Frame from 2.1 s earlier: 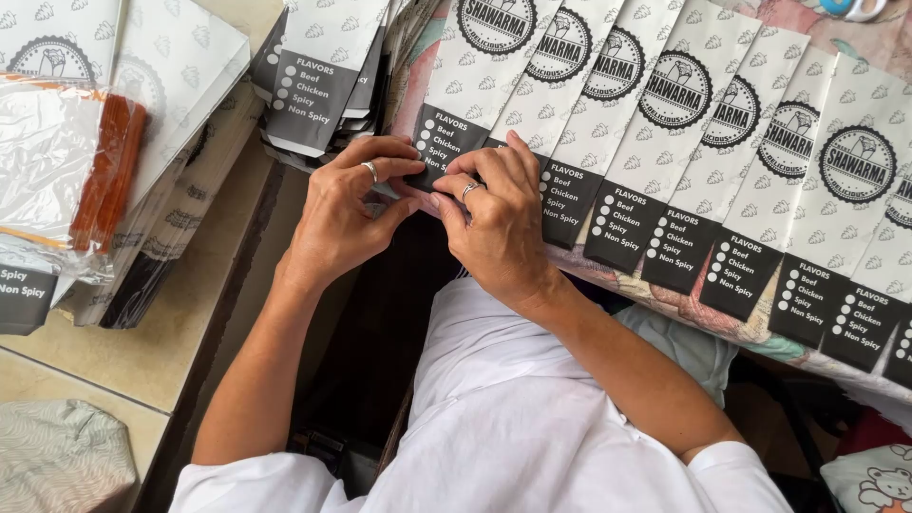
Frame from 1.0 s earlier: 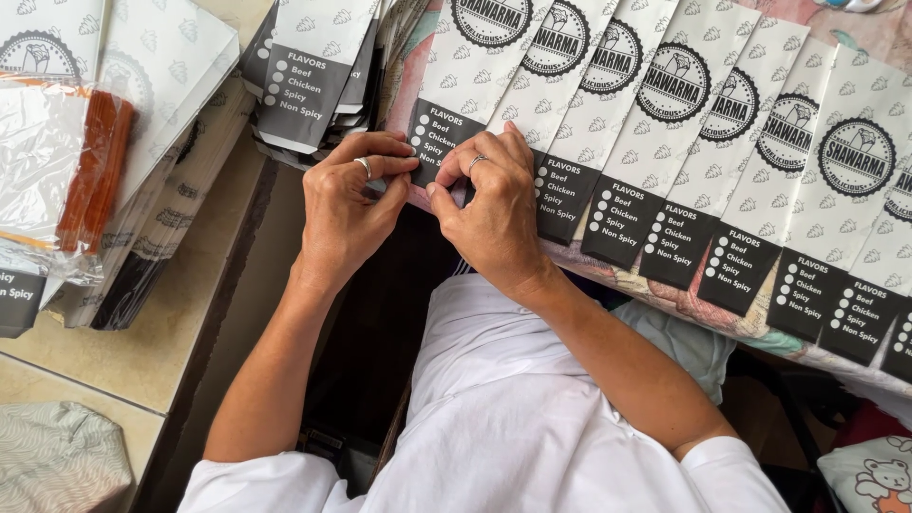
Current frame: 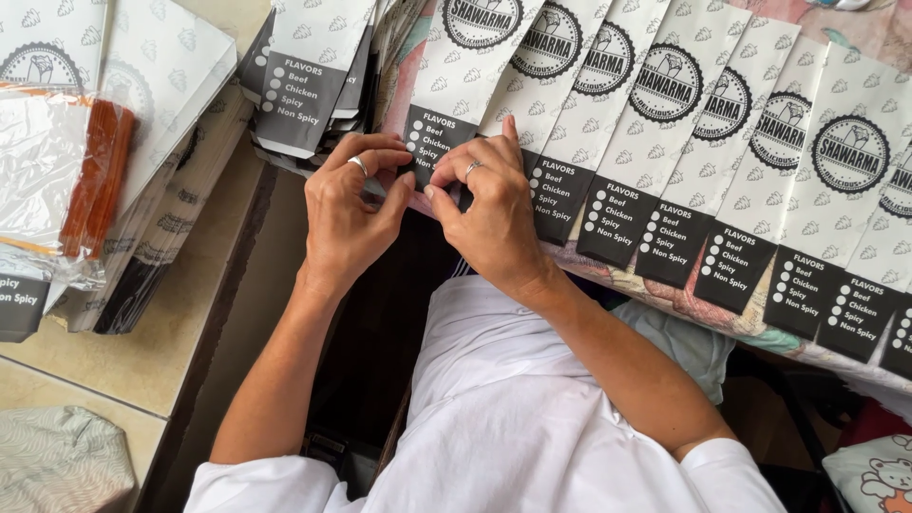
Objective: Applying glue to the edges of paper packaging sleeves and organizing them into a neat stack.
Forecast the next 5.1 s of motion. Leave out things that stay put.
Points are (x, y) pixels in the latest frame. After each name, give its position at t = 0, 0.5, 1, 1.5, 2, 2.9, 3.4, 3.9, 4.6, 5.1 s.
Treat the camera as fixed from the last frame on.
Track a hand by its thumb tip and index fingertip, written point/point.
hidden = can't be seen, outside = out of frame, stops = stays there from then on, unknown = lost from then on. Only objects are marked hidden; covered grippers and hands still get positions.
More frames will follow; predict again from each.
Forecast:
shawarma paper sleeve: (467, 58) (468, 59) (493, 62) outside stops
left hand: (407, 172)/(411, 165) (408, 172)/(409, 159) (389, 166)/(422, 150) (433, 185)/(436, 147) (759, 218)/(794, 203) (899, 367)/(910, 347) (865, 378)/(905, 346) (859, 375)/(906, 342) outside (890, 332)/outside
right hand: (427, 187)/(435, 190) (425, 190)/(436, 185) (440, 194)/(440, 180) (579, 199)/(583, 187) outside outside outside outside outside outside

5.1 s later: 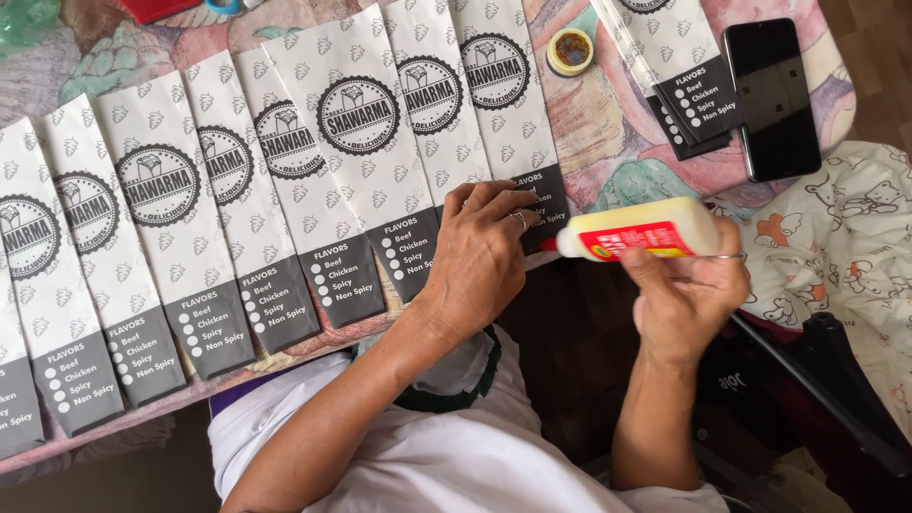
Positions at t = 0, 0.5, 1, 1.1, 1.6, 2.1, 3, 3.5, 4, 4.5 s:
white glue bottle with red label: (636, 234) (630, 233) (670, 238) (645, 240) (550, 252) (616, 246) (539, 255) (609, 247) (507, 260) (492, 264)
left hand: (501, 234)/(534, 223) (506, 229)/(533, 219) (483, 233)/(478, 242) (481, 254)/(477, 247) (479, 295)/(476, 252) (485, 276)/(474, 249) (460, 253)/(480, 244) (439, 250)/(465, 239) (417, 311)/(409, 275) (416, 314)/(406, 276)
right hand: (631, 247)/(677, 226) (623, 245)/(670, 221) (672, 250)/(725, 215) (646, 256)/(695, 216) (546, 270)/(594, 229) (613, 257)/(666, 230) (542, 269)/(580, 234) (612, 261)/(656, 229) (511, 274)/(552, 234) (501, 277)/(539, 239)

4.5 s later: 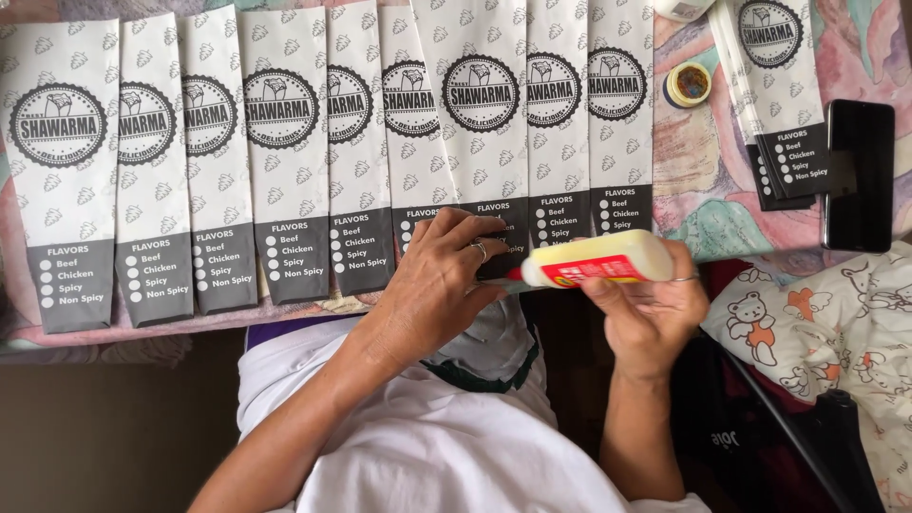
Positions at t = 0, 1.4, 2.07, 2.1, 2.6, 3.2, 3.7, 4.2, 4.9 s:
white glue bottle with red label: (594, 262) (606, 264) (541, 260) (538, 260) (529, 260) (488, 264) (579, 258) (460, 257) (475, 255)
left hand: (498, 294)/(500, 255) (474, 247)/(502, 257) (427, 296)/(420, 275) (427, 299)/(419, 275) (433, 299)/(419, 273) (409, 269)/(420, 270) (381, 274)/(414, 263) (357, 307)/(351, 279) (357, 293)/(350, 277)
right hand: (590, 278)/(635, 251) (604, 278)/(654, 254) (535, 274)/(576, 246) (532, 275)/(572, 247) (526, 276)/(566, 244) (476, 278)/(517, 247) (580, 273)/(626, 229) (452, 272)/(489, 241) (470, 270)/(509, 232)

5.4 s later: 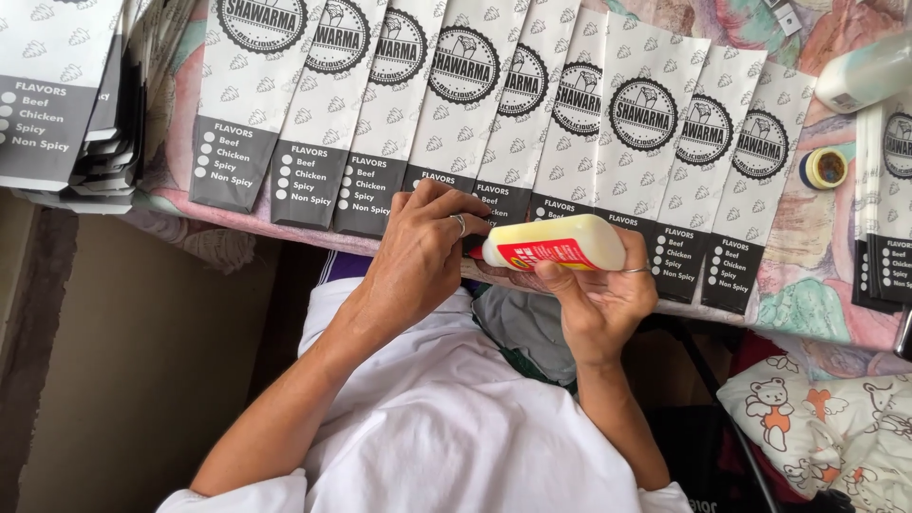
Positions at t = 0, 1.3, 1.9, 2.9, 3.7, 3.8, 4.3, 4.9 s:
white glue bottle with red label: (553, 245) (508, 233) (491, 230) (455, 212) (477, 211) (465, 213) (444, 215) (387, 185)
left hand: (463, 237)/(488, 241) (417, 263)/(418, 231) (400, 228)/(424, 227) (344, 244)/(346, 214) (349, 232)/(348, 208) (349, 231)/(349, 209) (327, 215)/(340, 209) (284, 217)/(273, 202)
right hand: (542, 258)/(585, 236) (500, 252)/(542, 221) (478, 246)/(522, 216) (445, 232)/(488, 199) (471, 230)/(518, 196) (458, 230)/(504, 196) (438, 234)/(479, 202) (383, 207)/(420, 167)

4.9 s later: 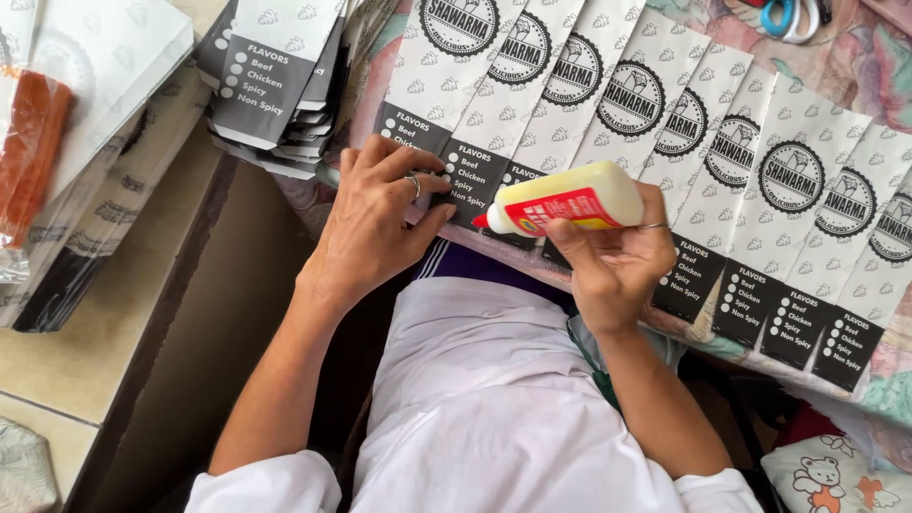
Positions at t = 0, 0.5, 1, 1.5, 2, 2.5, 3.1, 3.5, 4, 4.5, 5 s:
white glue bottle with red label: (563, 202) (501, 190) (546, 207) (551, 208) (547, 173) (481, 150) (424, 146) (485, 158) (422, 148) (510, 160) (417, 144)
left hand: (447, 211)/(445, 196) (432, 237)/(444, 201) (445, 219)/(444, 195) (418, 195)/(443, 198) (376, 156)/(389, 152) (375, 183)/(377, 160) (358, 205)/(374, 166) (374, 187)/(376, 160) (357, 177)/(373, 159) (349, 158)/(376, 156) (346, 157)/(374, 161)
right hand: (554, 222)/(600, 192) (493, 210)/(532, 176) (535, 228)/(582, 197) (536, 227)/(583, 198) (538, 191)/(587, 162) (474, 173)/(514, 134) (416, 169)/(450, 129) (480, 180)/(522, 142) (411, 171)/(449, 133) (502, 178)/(550, 140) (403, 167)/(441, 129)

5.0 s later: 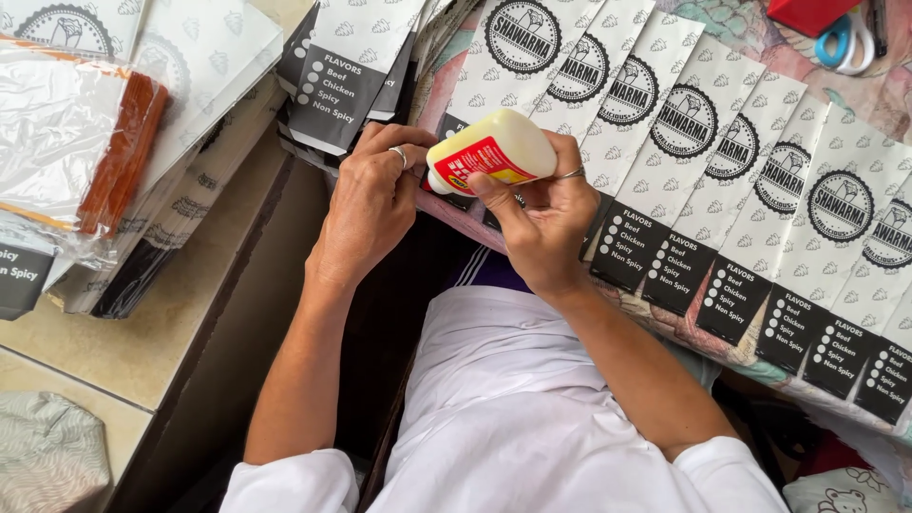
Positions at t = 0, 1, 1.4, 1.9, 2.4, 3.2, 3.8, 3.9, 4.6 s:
white glue bottle with red label: (487, 155) outside outside stops
shawarma paper sleeve: (895, 353) (895, 353) (895, 353) outside outside outside stops
left hand: (410, 164)/(437, 169) (688, 218)/(715, 198) outside (883, 404)/(895, 392) (883, 401)/(856, 396) (839, 382)/(850, 377) (853, 395)/(855, 370) (840, 387)/(849, 371) (845, 391)/(844, 372)
right hand: (472, 177)/(511, 143) outside outside outside outside outside outside outside outside

